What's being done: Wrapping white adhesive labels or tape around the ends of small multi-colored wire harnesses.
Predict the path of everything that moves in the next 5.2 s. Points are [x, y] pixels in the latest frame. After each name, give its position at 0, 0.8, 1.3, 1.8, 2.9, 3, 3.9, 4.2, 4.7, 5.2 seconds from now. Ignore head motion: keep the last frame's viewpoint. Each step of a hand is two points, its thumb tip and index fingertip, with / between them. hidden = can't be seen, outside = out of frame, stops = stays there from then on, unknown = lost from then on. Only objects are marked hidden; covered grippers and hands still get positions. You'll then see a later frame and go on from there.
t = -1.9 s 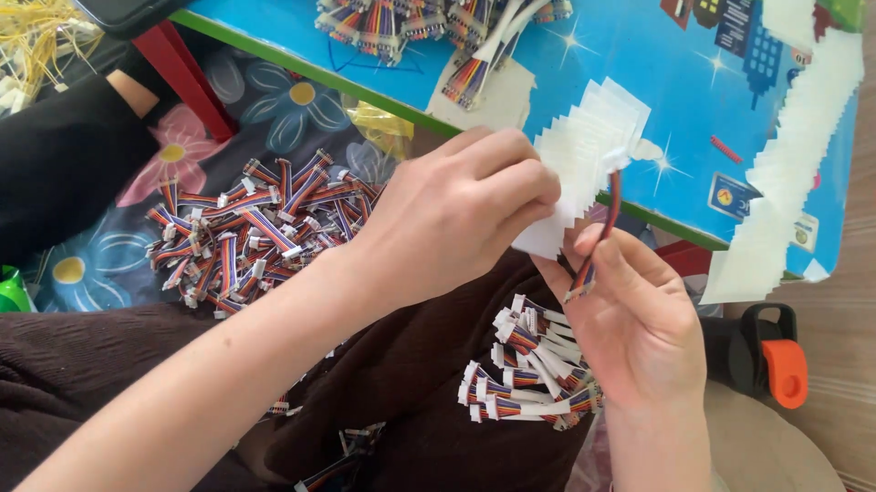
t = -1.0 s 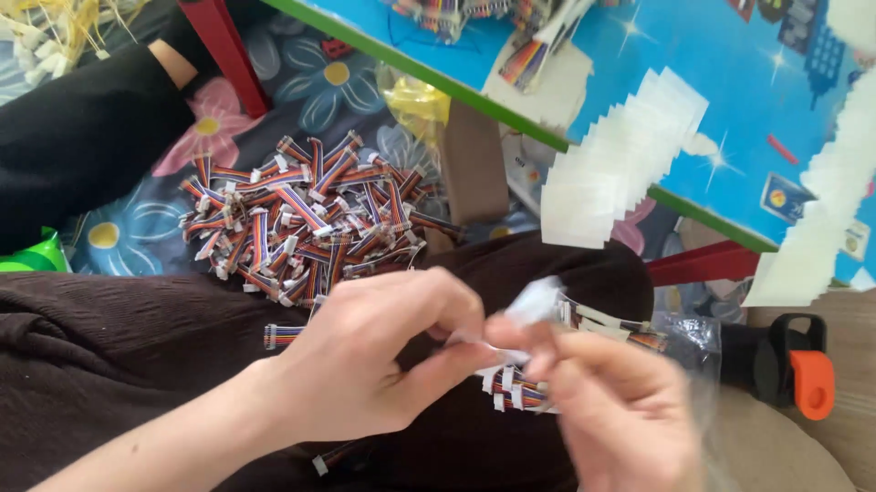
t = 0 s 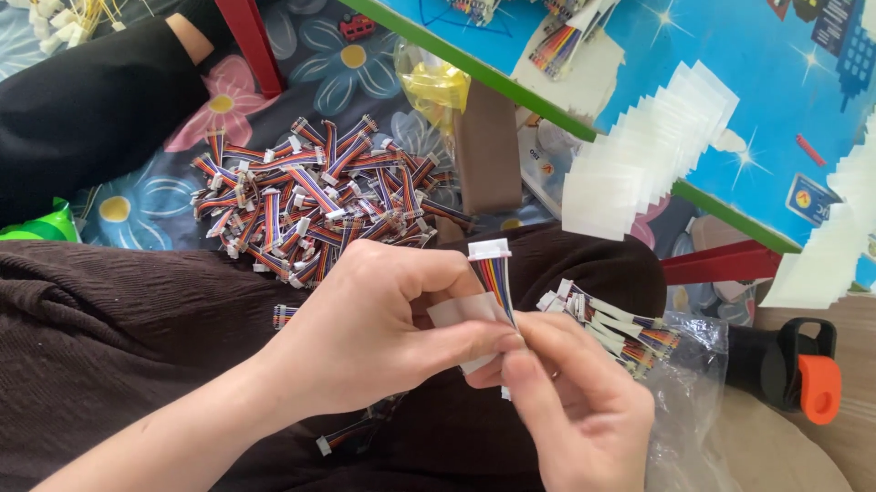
multi-colored wire harness: [505, 317] [441, 361] [457, 383] [435, 383] [426, 371] [433, 370] [453, 398] [647, 308] [629, 321] [629, 321]
white adhesive label: [468, 329] [456, 331] [455, 375] [438, 383] [428, 370] [436, 370] [453, 398] [647, 308] [629, 321] [629, 321]
multi-colored wire harness: hidden hidden hidden hidden hidden hidden [324, 299] [314, 287] [311, 314] [411, 360]
left hand: [496, 341]/[488, 346] [426, 284]/[436, 359] [420, 398]/[436, 392] [401, 394]/[394, 383] [403, 420]/[411, 369] [396, 369]/[395, 364] [446, 403]/[443, 375] [328, 311]/[308, 312] [309, 317]/[286, 326] [401, 382]/[420, 326]
right hand: [511, 367]/[495, 331] [462, 386]/[468, 374] [461, 396]/[481, 399] [459, 398]/[450, 386] [455, 388]/[440, 364] [455, 385]/[438, 368] [467, 408]/[461, 393] [663, 334]/[667, 319] [492, 397]/[494, 392] [439, 389]/[412, 383]

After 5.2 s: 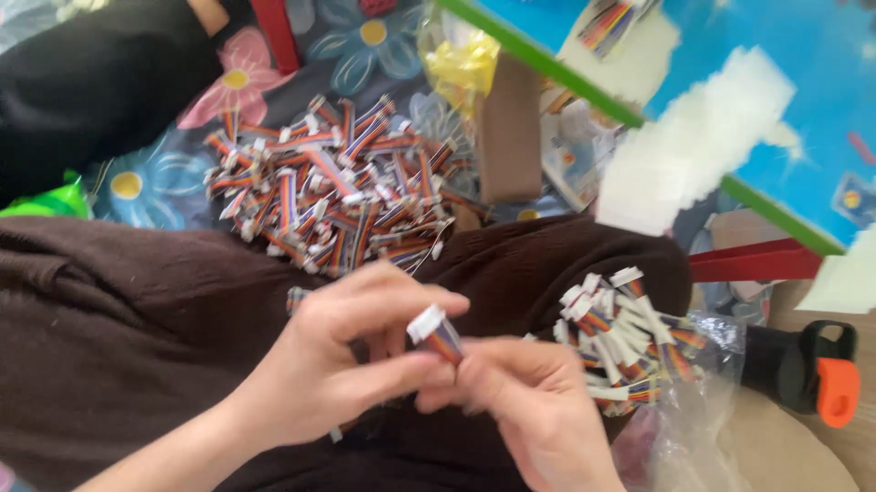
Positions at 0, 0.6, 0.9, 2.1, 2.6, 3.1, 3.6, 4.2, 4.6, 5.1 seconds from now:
multi-colored wire harness: [449, 348] [767, 289] [789, 189] [634, 313] [559, 311] [535, 318] [508, 350] [496, 369] [488, 362] [482, 361]
white adhesive label: [635, 202] [635, 202] [637, 188] [525, 336] [521, 320] [513, 313] [497, 332] [493, 367] [483, 362] [479, 362]
left hand: [436, 371]/[458, 314] [704, 196]/[739, 165] [745, 138]/[746, 135] [537, 327]/[553, 247] [568, 319]/[525, 335] [543, 249]/[513, 286] [490, 366]/[466, 368] [487, 397]/[458, 370] [469, 361]/[461, 356] [456, 361]/[463, 356]
right hand: [470, 379]/[442, 371] [748, 321]/[722, 296] [785, 210]/[768, 184] [644, 341]/[617, 316] [566, 340]/[550, 301] [546, 363]/[561, 345] [509, 383]/[530, 376] [513, 392]/[505, 372] [500, 384]/[501, 359] [488, 375]/[496, 352]

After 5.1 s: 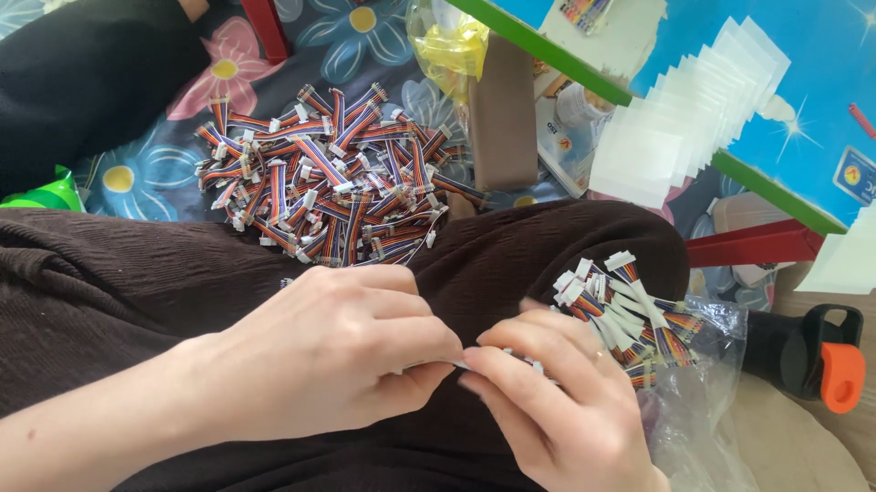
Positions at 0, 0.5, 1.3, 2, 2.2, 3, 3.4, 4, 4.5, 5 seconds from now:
multi-colored wire harness: [463, 365] [459, 390] [659, 308] stops
white adhesive label: [463, 365] [459, 390] [659, 308] stops
multi-colored wire harness: hidden hidden [320, 335] [505, 363] [760, 244] [809, 166] [679, 257] [569, 296] [561, 286] [486, 331]
white adhesive label: hidden hidden [625, 172] [625, 172] [625, 172] [656, 174] [541, 311] [526, 328] [510, 307] [495, 302]
left hand: [433, 367]/[438, 363] [456, 388]/[444, 380] [328, 311]/[347, 292] [507, 385]/[506, 378] [662, 188]/[689, 168] [706, 156]/[716, 148] [572, 302]/[573, 277] [565, 340]/[538, 353] [553, 312]/[541, 332] [450, 290]/[487, 366]
right hand: [468, 380]/[474, 357] [457, 407]/[459, 386] [652, 336]/[670, 307] [511, 394]/[488, 408] [756, 278]/[719, 258] [809, 193]/[785, 177] [694, 318]/[673, 314] [575, 332]/[562, 300] [558, 334]/[550, 307] [526, 356]/[537, 347]

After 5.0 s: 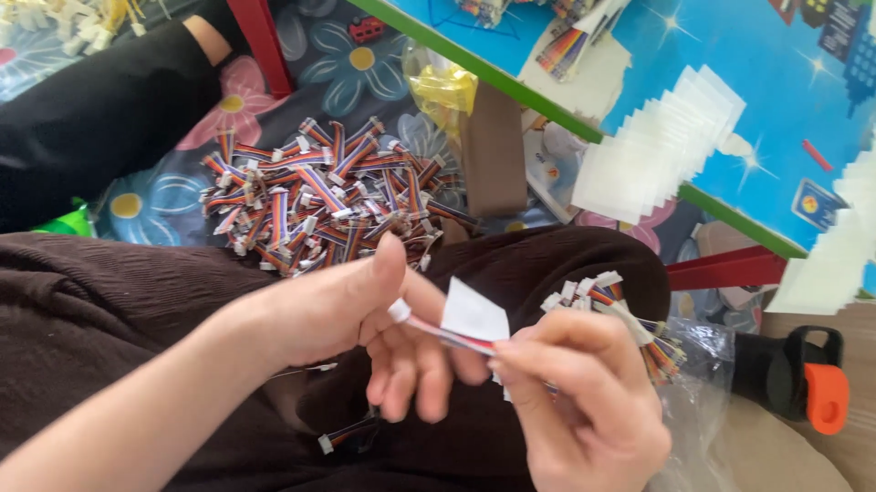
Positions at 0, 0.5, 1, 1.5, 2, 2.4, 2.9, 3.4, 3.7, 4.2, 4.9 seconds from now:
multi-colored wire harness: [458, 339] [479, 370] [446, 373] [435, 382] [488, 356] [635, 306] stops
white adhesive label: [474, 314] [475, 362] [447, 372] [437, 384] [489, 356] [635, 306] stops
multi-colored wire harness: hidden hidden hidden hidden hidden [295, 357] [295, 357] [295, 357] [311, 352] [331, 325] [321, 364]
multi-colored wire harness: [355, 430] [355, 430] [355, 430] [355, 430] [355, 430] [355, 430] [355, 430] [355, 430] [340, 423] [340, 424] [343, 264]
multi-colored wire harness: hidden hidden hidden hidden [325, 299] [325, 299] [325, 299] [336, 313] [328, 307] stops
left hand: [421, 300]/[459, 372] [447, 392]/[430, 383] [410, 369]/[419, 363] [415, 371]/[405, 373] [451, 383]/[476, 330] [388, 404]/[410, 378] [377, 411]/[377, 403] [299, 331]/[334, 257] [305, 357]/[299, 348] [315, 333]/[316, 324] [313, 384]/[335, 361]
right hand: [496, 363]/[504, 354] [486, 384]/[477, 359] [463, 388]/[457, 361] [452, 400]/[443, 375] [525, 373]/[510, 359] [629, 339]/[635, 329] [632, 353]/[636, 340] [402, 428]/[393, 394] [343, 422]/[385, 407] [335, 424]/[355, 427] [405, 319]/[379, 298]

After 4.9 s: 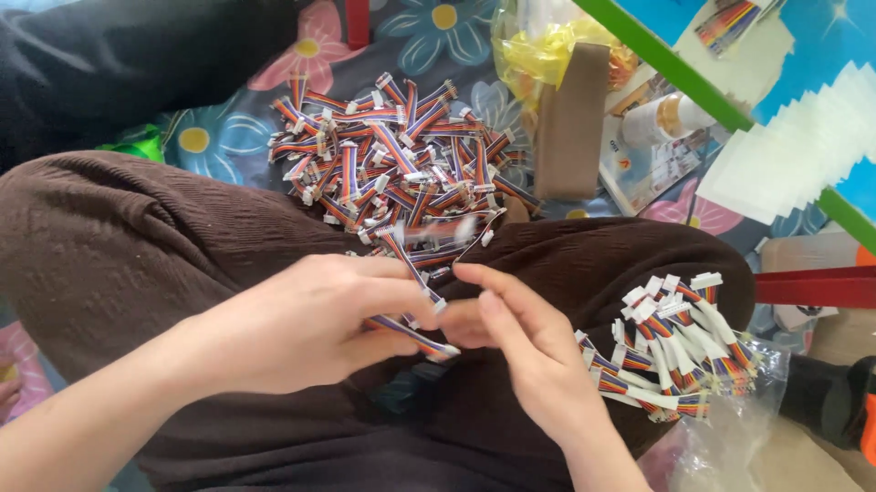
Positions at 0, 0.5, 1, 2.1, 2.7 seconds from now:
multi-colored wire harness: [408, 333] [502, 326] [749, 334] [794, 345] [807, 353]
left hand: [397, 353]/[423, 333] [498, 319]/[524, 223] [809, 277]/[867, 226] [852, 362]/[836, 356] outside
right hand: [491, 299]/[459, 273] [513, 349]/[469, 347] [743, 368]/[694, 363] [753, 363]/[696, 361] [802, 384]/[786, 359]

